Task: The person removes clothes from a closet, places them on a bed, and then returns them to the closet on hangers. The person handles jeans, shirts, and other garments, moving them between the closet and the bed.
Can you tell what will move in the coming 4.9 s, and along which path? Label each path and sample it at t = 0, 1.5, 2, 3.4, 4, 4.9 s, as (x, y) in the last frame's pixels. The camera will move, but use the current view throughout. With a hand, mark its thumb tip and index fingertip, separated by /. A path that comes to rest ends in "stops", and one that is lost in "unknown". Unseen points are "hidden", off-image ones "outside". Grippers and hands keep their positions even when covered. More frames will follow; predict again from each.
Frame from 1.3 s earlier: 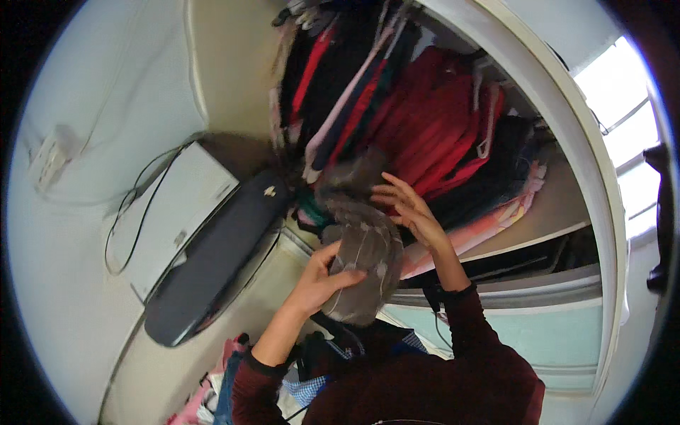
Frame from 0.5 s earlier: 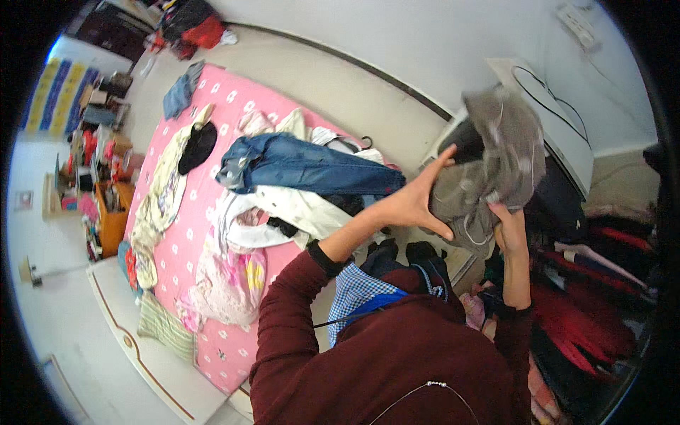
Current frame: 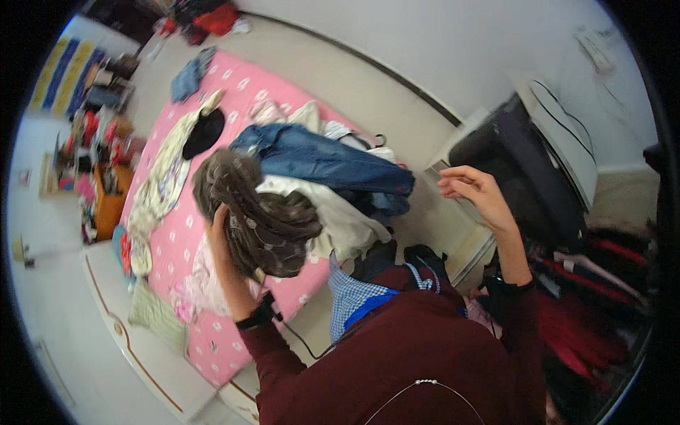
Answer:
red sweater with black lettering: (598, 286) (598, 286) (605, 299) (603, 296) (591, 332) (593, 325)
dark green plaid garment: hidden (618, 301) (604, 321) (624, 339) stops
left hand: (217, 205)/(221, 196) (594, 306)/(606, 299) (588, 307)/(599, 295) (582, 308)/(595, 302) (552, 352)/(569, 343) (538, 355)/(549, 352)
right hand: (454, 183)/(442, 173) (632, 303)/(634, 316) (613, 339)/(615, 339) (633, 309)/(627, 318) (606, 356)/(611, 356) (608, 353)/(610, 355)

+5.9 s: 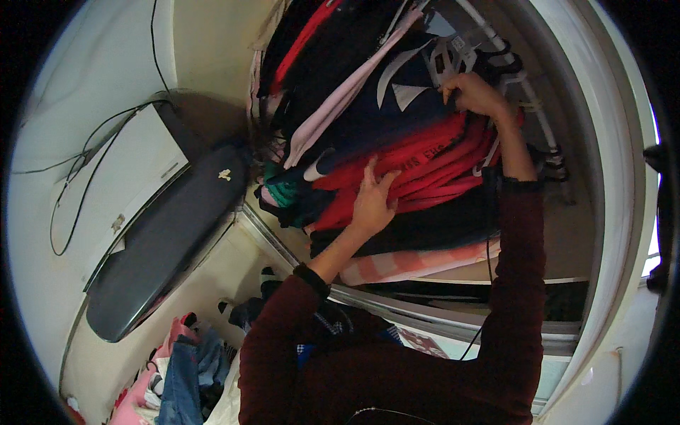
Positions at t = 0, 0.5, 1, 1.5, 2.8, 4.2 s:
red sweater with black lettering: (398, 165) (426, 161) stops
navy top with white collar: (382, 117) (376, 135) (376, 153) (396, 150) stops
pale pink top: (345, 93) (345, 93) (382, 83) (382, 107) (390, 126) (385, 142)
black studded garment: (340, 69) (340, 69) (340, 69) (340, 69) (374, 89) hidden
left hand: (393, 198)/(397, 170) (395, 205)/(394, 183) (393, 215)/(398, 193) (391, 185)/(391, 161) (396, 173)/(398, 139) (394, 180)/(388, 147)
right hand: (459, 104)/(448, 98) (459, 95)/(444, 84) (443, 75)/(435, 64) (462, 93)/(454, 87) (441, 74)/(430, 67) (461, 87)/(455, 77)

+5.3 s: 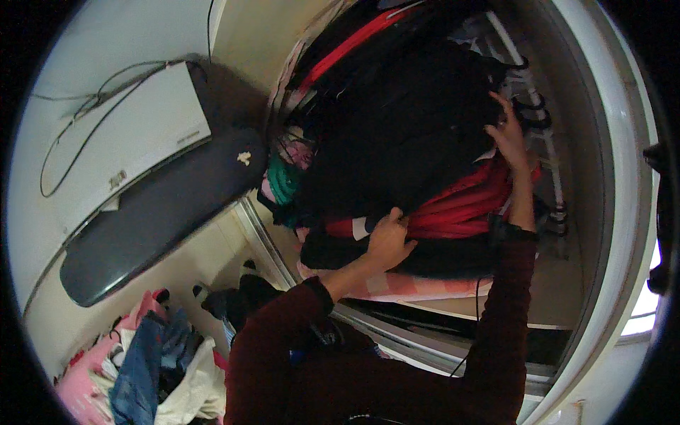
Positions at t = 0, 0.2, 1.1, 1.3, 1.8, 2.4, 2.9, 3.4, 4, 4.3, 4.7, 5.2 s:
black shorts: (409, 133) (403, 129) (405, 110) (405, 101) (368, 167) (340, 362) (376, 404) outside (396, 419) outside outside outside
black plastic hanger: hidden hidden (494, 79) (500, 64) (448, 123) (456, 294) (507, 345) (564, 407) (544, 379) (531, 419) hidden hidden
left hand: (413, 243)/(406, 220) (409, 240)/(404, 216) (389, 247)/(391, 221) (345, 246)/(343, 224) (257, 301)/(260, 277) (211, 352)/(201, 328) (191, 368)/(176, 340) unknown
right hand: (487, 128)/(489, 94) (486, 126)/(490, 92) (477, 78)/(481, 74) (480, 66)/(486, 64) (432, 129)/(441, 113) (450, 326)/(442, 315) (591, 393)/(571, 380) (538, 405)/(522, 391) (532, 380)/(521, 367) (517, 415)/(507, 392) outside (463, 359)/(478, 341)

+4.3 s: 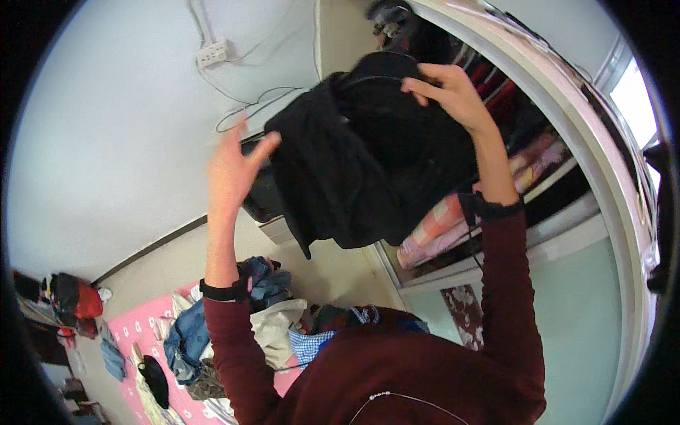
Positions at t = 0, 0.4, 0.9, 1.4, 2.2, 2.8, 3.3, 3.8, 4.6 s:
black shorts: (367, 159) (340, 169) (278, 152) (229, 179) (256, 193) (258, 204) (262, 211) (267, 215) (254, 193)
black plastic hanger: (385, 66) (321, 58) (225, 22) (233, 32) (246, 47) (268, 121) (353, 63) (580, 10) hidden
left hand: (280, 148)/(252, 127) (297, 94)/(276, 88) (205, 54)/(192, 61) (150, 69)/(141, 89) (200, 126)/(161, 100) (189, 151)/(191, 146) (204, 156)/(210, 148) (237, 155)/(248, 146) (210, 152)/(224, 140)
right hand: (404, 84)/(411, 94) (393, 56)/(401, 35) (414, 124)/(412, 107) (348, 196)/(349, 191) (273, 60)/(285, 55) (281, 131)/(296, 124) (373, 120)/(363, 118) (576, 9)/outside (287, 224)/(265, 234)

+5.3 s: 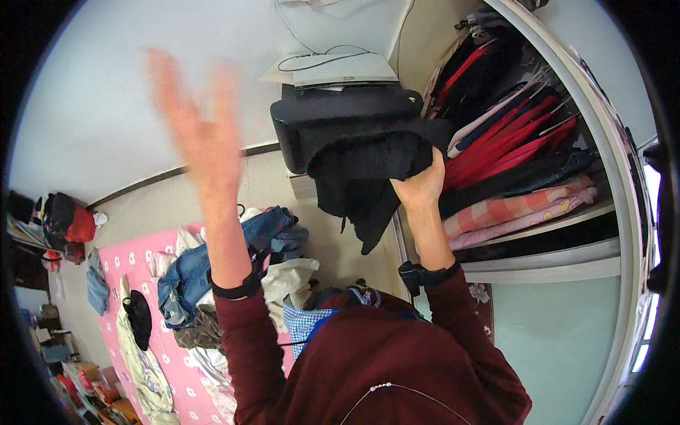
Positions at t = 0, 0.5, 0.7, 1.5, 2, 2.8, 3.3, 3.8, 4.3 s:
black shorts: (372, 175) (395, 159) (387, 162) (378, 140) (351, 130) (356, 133) (335, 141) (352, 148) (374, 150)
left hand: (233, 116)/(167, 85) (320, 139)/(318, 130) (333, 170)/(311, 112) (289, 101)/(290, 96) (258, 25)/(254, 31) (264, 33)/(245, 17) (256, 51)/(241, 36) (349, 81)/(332, 69) (389, 61)/(380, 58)
right hand: (426, 141)/(409, 125) (439, 127)/(424, 113) (435, 130)/(420, 113) (461, 79)/(451, 68) (484, 64)/(463, 62) (463, 51)/(455, 56) (437, 48)/(423, 48) (379, 36)/(385, 36) (402, 12)/(397, 21)

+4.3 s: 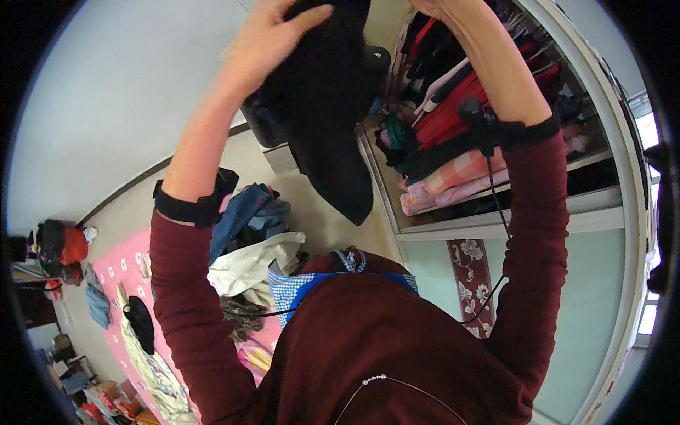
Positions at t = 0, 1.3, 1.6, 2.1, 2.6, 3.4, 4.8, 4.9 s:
black shorts: (324, 101) (309, 142) (356, 110) (341, 86) (340, 77) (292, 166) (327, 166) (327, 172)
left hand: (327, 9)/(321, 10) (329, 12)/(336, 57) (349, 77)/(351, 55) (266, 42)/(251, 33) (291, 7)/(279, 1) (301, 68)/(293, 57) (308, 129)/(306, 113) (325, 143)/(331, 125)
right hand: outside (310, 64)/(346, 42) (410, 4)/outside (470, 16)/(462, 7) (461, 18)/(452, 15) (303, 100)/(296, 92) (350, 116)/(347, 100) (350, 120)/(345, 103)

